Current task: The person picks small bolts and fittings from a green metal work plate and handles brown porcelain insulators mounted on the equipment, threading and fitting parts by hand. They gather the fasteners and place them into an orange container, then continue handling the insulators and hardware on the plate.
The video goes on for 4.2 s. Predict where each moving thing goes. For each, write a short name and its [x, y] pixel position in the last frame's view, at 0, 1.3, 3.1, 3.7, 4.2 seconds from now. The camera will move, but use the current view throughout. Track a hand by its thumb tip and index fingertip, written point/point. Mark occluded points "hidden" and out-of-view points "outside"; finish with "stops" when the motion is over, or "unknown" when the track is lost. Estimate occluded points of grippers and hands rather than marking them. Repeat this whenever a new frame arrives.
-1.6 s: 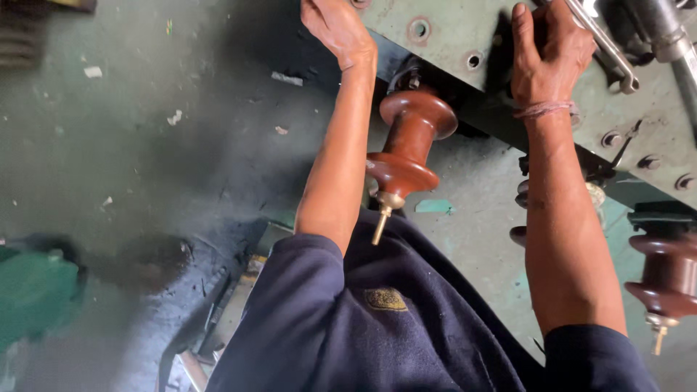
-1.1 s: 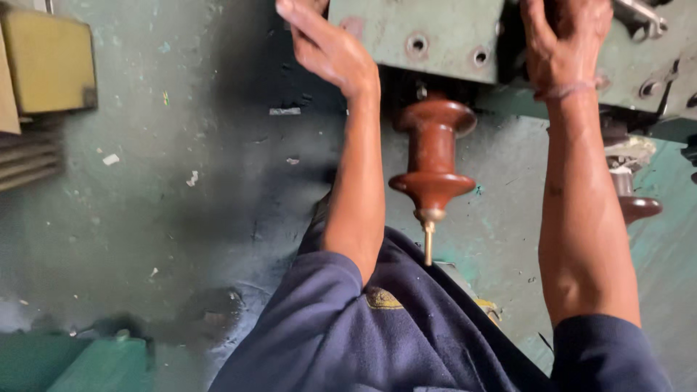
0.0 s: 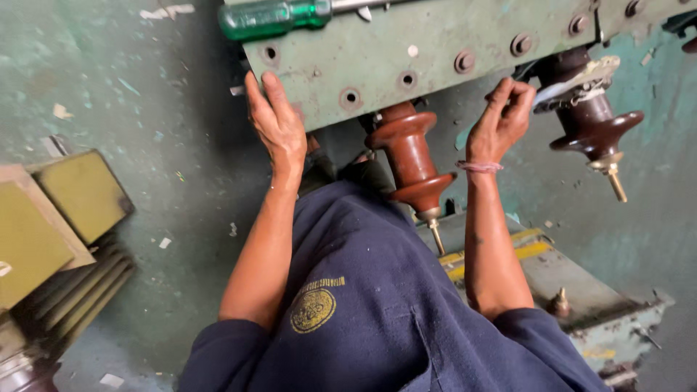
short rusty bolt: hidden hidden [465, 108] [376, 141] [365, 90]
left hand: [271, 81]/[258, 71] outside unknown
right hand: [512, 79]/[504, 92] [464, 78]/[480, 89] [458, 120]/[473, 118] [376, 148]/[393, 142] [359, 96]/[372, 88]

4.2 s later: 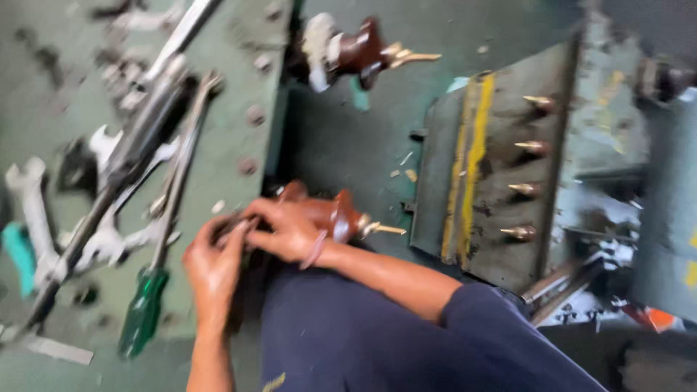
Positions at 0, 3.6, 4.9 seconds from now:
short rusty bolt: [246, 224] hidden [238, 243]
left hand: [247, 224]/[238, 218] [217, 226]/[209, 214] [252, 237]/[231, 239]
right hand: [247, 232]/[248, 216] [195, 145]/[197, 129] [249, 229]/[245, 218]

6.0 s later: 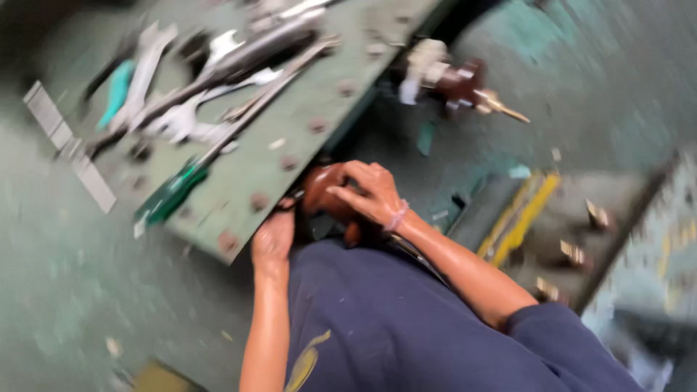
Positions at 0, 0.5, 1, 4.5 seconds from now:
left hand: [251, 199]/[257, 186] [217, 201]/[224, 193] [243, 211]/[252, 213] unknown
right hand: [329, 194]/[336, 181] [415, 220]/[425, 223] [397, 290]/[402, 300] [210, 228]/[222, 242]

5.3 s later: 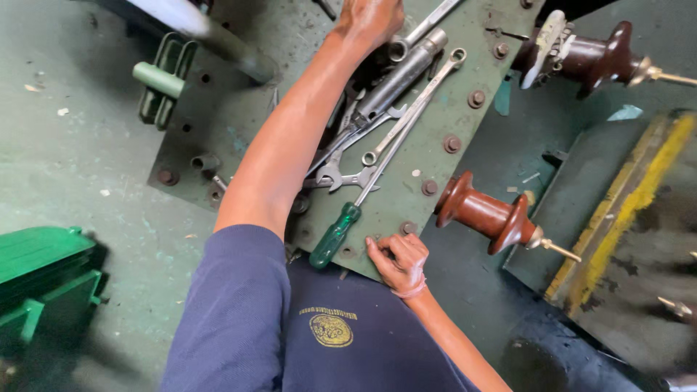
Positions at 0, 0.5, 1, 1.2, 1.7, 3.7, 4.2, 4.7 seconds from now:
dark steel bolt: hidden hidden [353, 215] [345, 220] [395, 213] [380, 212] [371, 219] [367, 212]
rusty round washer: hidden [300, 171] [341, 205] [334, 202] [340, 202] hidden hidden hidden
right hand: [367, 242]/[375, 250] [370, 238]/[381, 240] [339, 224]/[351, 209] [348, 230]/[361, 224] [394, 215]/[407, 209] [376, 218]/[386, 212] [361, 222]/[374, 217] [357, 216]/[367, 209]

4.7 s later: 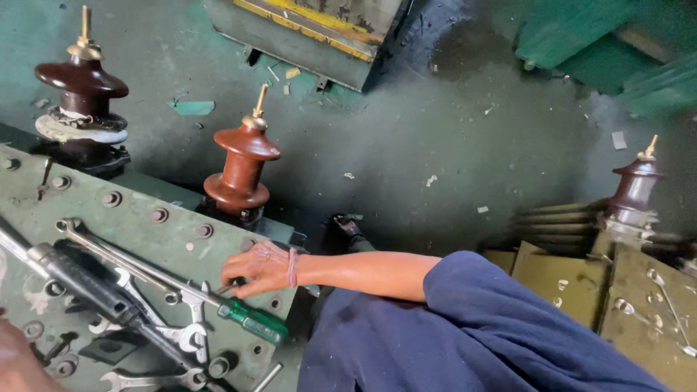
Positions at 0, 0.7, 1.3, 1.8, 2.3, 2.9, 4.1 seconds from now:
green-handled screwdriver: [211, 302] [211, 302] [222, 319] [229, 278] [220, 306] stops
T-handle socket wrench: [144, 329] [144, 329] [144, 329] [144, 329] [144, 329] [210, 374] [186, 251]
dark steel bolt: [234, 283] [309, 268] [312, 248] hidden hidden [262, 314] [262, 314]
left hand: [21, 292]/[19, 291] [311, 276]/[304, 269] [284, 316]/[252, 329] [317, 272]/[302, 277] [296, 279]/[284, 277] [249, 366]/[262, 350] [200, 386]/outside
right hand: [235, 295]/[231, 284] [316, 269]/[314, 260] [306, 245]/[306, 235] [271, 265]/[275, 257] [267, 309]/[265, 290] [268, 310]/[261, 294] [182, 260]/[170, 249]

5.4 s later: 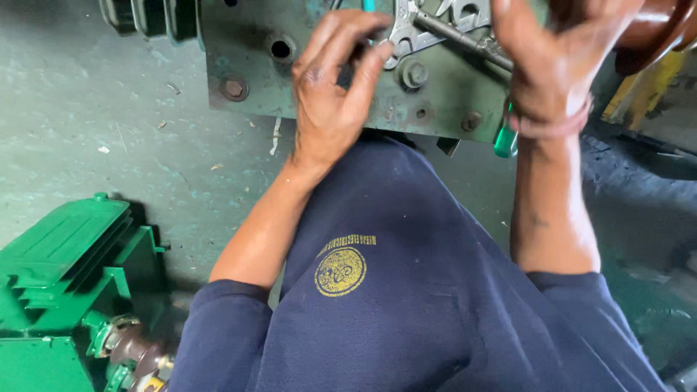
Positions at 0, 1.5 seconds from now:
left hand: [386, 53]/[384, 22] [402, 121]/[397, 111]

